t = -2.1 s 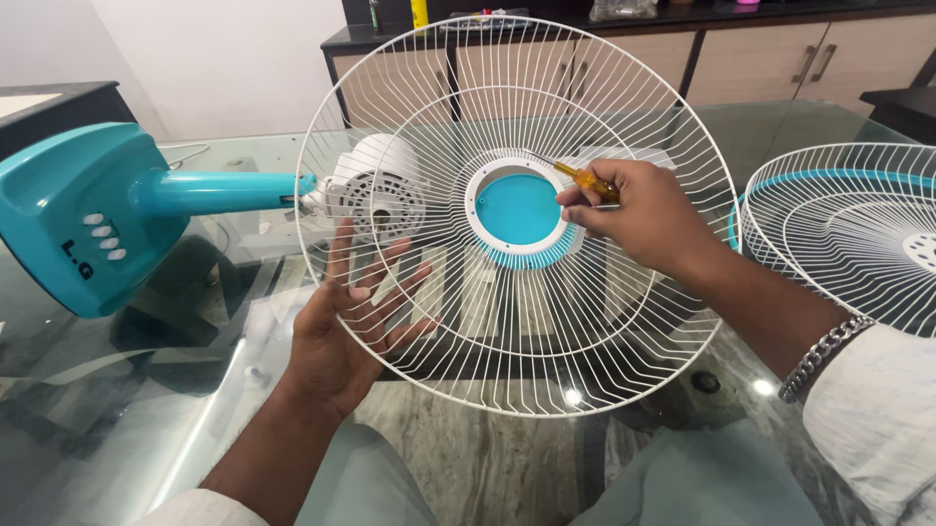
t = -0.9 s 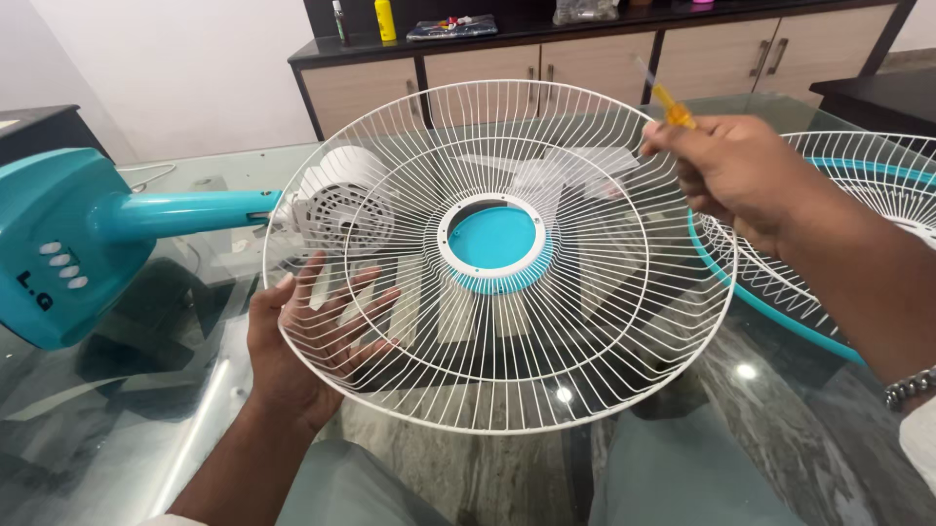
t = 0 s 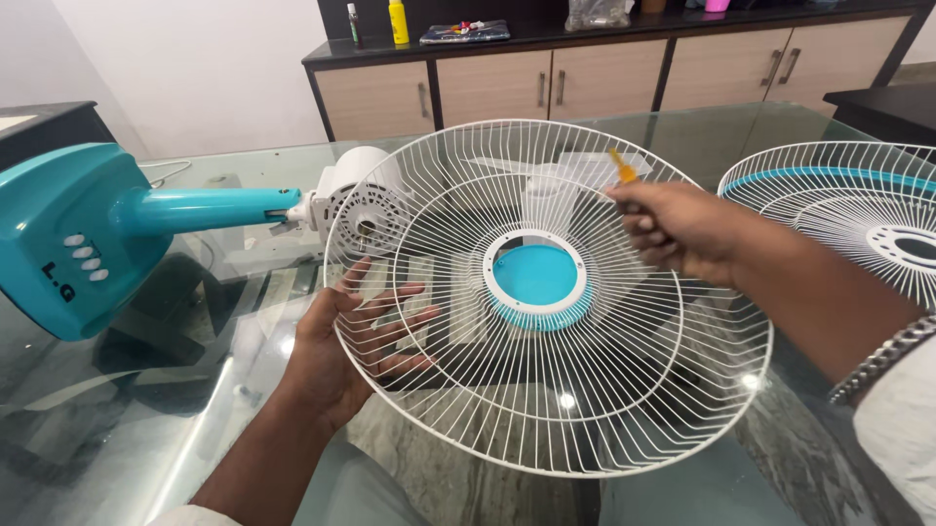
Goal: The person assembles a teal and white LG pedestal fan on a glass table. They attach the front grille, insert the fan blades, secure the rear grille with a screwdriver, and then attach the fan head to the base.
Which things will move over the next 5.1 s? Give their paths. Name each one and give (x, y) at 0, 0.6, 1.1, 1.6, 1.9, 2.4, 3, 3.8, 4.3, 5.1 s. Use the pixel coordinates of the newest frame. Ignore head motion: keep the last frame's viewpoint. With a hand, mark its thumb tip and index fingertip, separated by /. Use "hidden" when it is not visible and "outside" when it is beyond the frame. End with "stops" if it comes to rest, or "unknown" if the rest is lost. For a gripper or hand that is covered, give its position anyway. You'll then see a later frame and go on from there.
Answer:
white wire front fan grille: (535, 275) (520, 264) (510, 261) (511, 258) (516, 258) (516, 257) (521, 254) (518, 243) stops
yellow-handled screwdriver: (623, 169) (845, 267) (889, 314) outside (860, 285) (625, 227) (595, 235) (596, 222) (602, 218) (587, 211)
left hand: (355, 296)/(374, 256) (349, 281)/(368, 250) (341, 268)/(362, 247) (342, 266)/(358, 245) (350, 280)/(364, 249) (344, 284)/(353, 252) (332, 272)/(357, 248) (328, 276)/(345, 243) stops
right hand: (614, 189)/(649, 217) (817, 291)/(858, 328) (854, 325)/(822, 359) (865, 431)/(888, 425) (887, 274)/(895, 345) (615, 238)/(629, 221) (608, 236)/(618, 228) (608, 209)/(618, 230) (610, 206)/(626, 232) (594, 208)/(628, 223)

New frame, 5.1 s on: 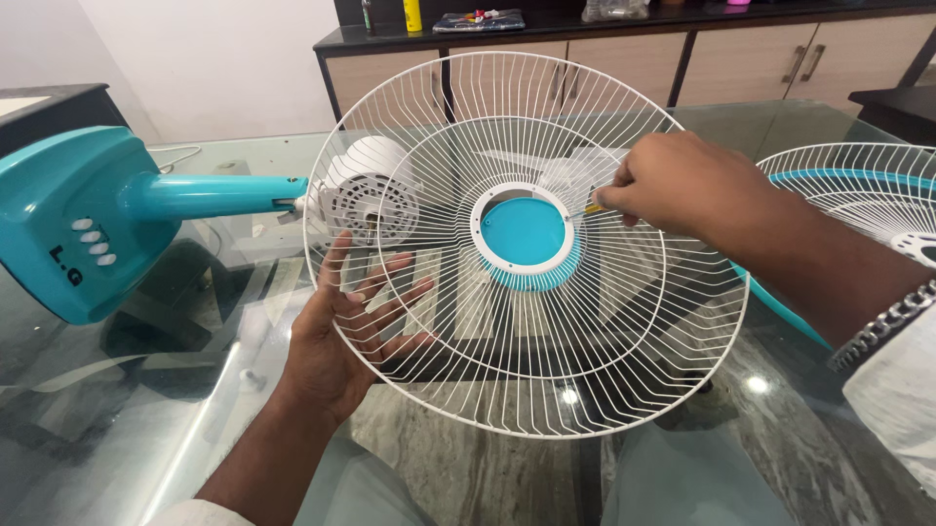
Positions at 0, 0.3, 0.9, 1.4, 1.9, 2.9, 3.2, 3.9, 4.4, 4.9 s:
white wire front fan grille: (522, 232) (519, 230) (518, 228) (513, 222) (511, 218) (472, 156) (442, 142) (251, 328) (261, 320) (299, 308)
yellow-handled screwdriver: (597, 207) (588, 202) (588, 184) (587, 194) (718, 83) (721, 211) (715, 202) (560, 235) (566, 215) (653, 199)
round teal grille cap: (526, 243) (526, 243) (526, 243) (526, 243) (526, 243) (526, 243) (526, 243) (511, 253) (514, 234) (574, 188)
left hand: (330, 268)/(347, 230) (348, 282)/(346, 230) (330, 269)/(346, 229) (331, 266)/(343, 230) (330, 275)/(342, 233) (227, 192)/(289, 174) (198, 213)/(248, 181) outside/(27, 337) outside/(11, 358) (80, 350)/(40, 312)
right hand: (604, 204)/(638, 221) (587, 200)/(608, 191) (599, 179)/(584, 180) (594, 192)/(595, 176) (706, 94)/(704, 113) (705, 178)/(698, 182) (739, 110)/(692, 172) (531, 258)/(572, 235) (544, 232)/(565, 245) (602, 198)/(621, 222)

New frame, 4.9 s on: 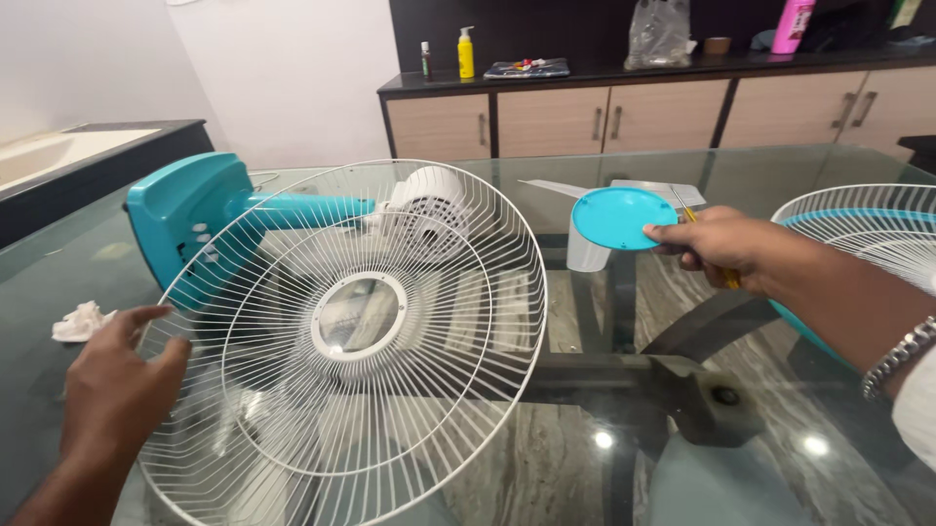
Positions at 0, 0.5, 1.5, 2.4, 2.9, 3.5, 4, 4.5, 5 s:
yellow-handled screwdriver: (702, 234) (822, 273) outside outside (823, 353) outside outside (916, 512) (902, 448)
round teal grille cap: (624, 218) (714, 290) (739, 366) stops
left hand: (185, 343)/(158, 308) (420, 371)/(409, 308) (555, 348)/(576, 323) (548, 345)/(548, 342) (676, 367)/(679, 359) (723, 406)/(765, 348) outside/(830, 505) outside (676, 522)/(713, 484)
right hand: (651, 231)/(669, 255) (752, 298)/(761, 261) outside (925, 492)/outside (783, 389)/(787, 389) outside/(910, 405) outside (903, 520)/(873, 462) (887, 446)/(852, 401)

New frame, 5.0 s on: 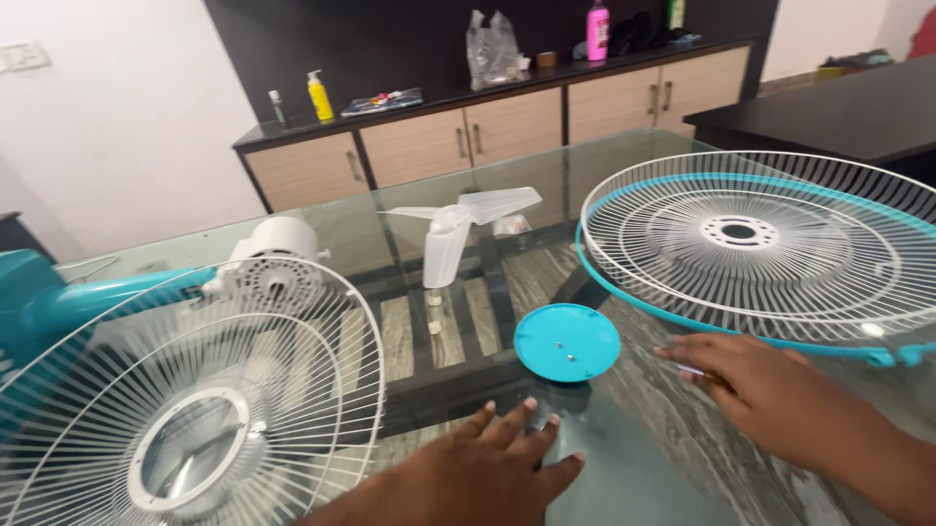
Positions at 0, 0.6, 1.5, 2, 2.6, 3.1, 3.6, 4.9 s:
white wire front fan grille: (190, 444) (190, 444) (148, 461) (144, 467) (233, 388) stops
yellow-handled screwdriver: (702, 376) (598, 320) (406, 374) (416, 377) (469, 304) (563, 289) (675, 296) (725, 340)
round teal grille cap: (566, 342) (566, 342) (566, 342) (566, 342) (566, 342) (566, 342) (566, 342) (654, 372)
small metal screw: hidden hidden hidden hidden hidden (488, 269) (604, 290) (663, 367)
left hand: (542, 504)/(569, 457) (278, 378)/(271, 360) (242, 444)/(245, 438) (244, 445)/(244, 444) (249, 391)/(234, 398) (484, 272)/(470, 262) (601, 291)/(608, 252) (593, 359)/(593, 343)
right hand: (691, 378)/(665, 348) (558, 333)/(572, 336) (345, 381)/(387, 377) (358, 383)/(393, 369) (420, 313)/(446, 299) (505, 268)/(504, 307) (613, 289)/(611, 313) (693, 371)/(711, 358)

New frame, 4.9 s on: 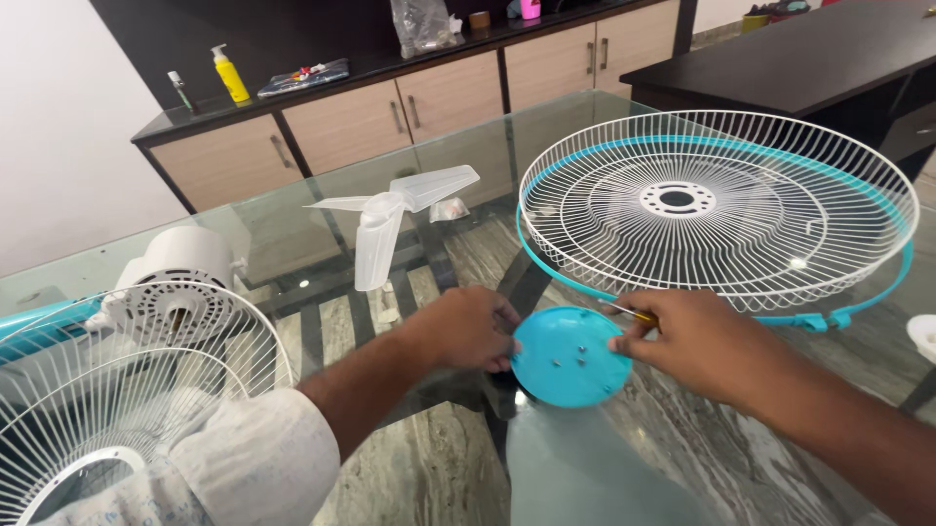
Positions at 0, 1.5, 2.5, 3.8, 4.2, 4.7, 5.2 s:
white wire front fan grille: (95, 460) (95, 460) outside (172, 427) (230, 366) (281, 274) (329, 218)
yellow-handled screwdriver: (638, 314) (676, 238) (298, 283) (364, 207) (485, 225) (560, 259) (612, 215)
round teal grille cap: (570, 357) (724, 411) stops
left hand: (515, 347)/(516, 328) (396, 236)/(388, 225) outside outside outside/(11, 356) (63, 305)/(106, 304) (62, 225)/(149, 231)
right hand: (609, 350)/(627, 332) (615, 272)/(638, 270) (241, 306)/(291, 302) (355, 232)/(334, 241) (401, 182)/(410, 196) (485, 212)/(484, 216) (567, 172)/(543, 174)

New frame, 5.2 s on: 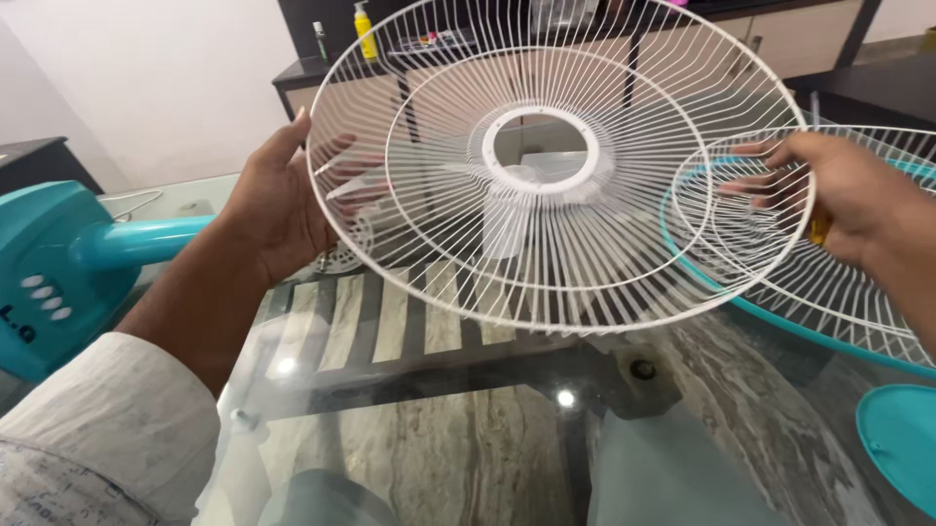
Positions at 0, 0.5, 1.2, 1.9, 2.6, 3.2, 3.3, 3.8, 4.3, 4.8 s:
white wire front fan grille: (543, 152) (780, 86) (899, 199) (888, 222) (848, 221) stops
yellow-handled screwdriver: (819, 212) hidden hidden hidden outside (650, 180) (605, 193) (541, 210) (601, 171) (930, 88)
translucent three-blade fan propeller: (512, 190) (512, 190) (512, 190) (512, 190) (512, 190) (512, 190) (512, 190) (526, 190) (516, 164) (728, 75)
left hand: (304, 117)/(355, 140) (442, 123)/(443, 131) (515, 141)/(511, 148) (503, 153)/(502, 164) (464, 184)/(466, 188) (438, 300)/(426, 268) (417, 305)/(405, 273) (325, 309)/(320, 296) (353, 277)/(342, 254) (390, 246)/(368, 223)
right hand: (777, 155)/(738, 154) outside outside outside outside (607, 194)/(612, 208) (566, 208)/(575, 219) (514, 239)/(549, 215) (565, 181)/(560, 185) (829, 111)/(810, 126)

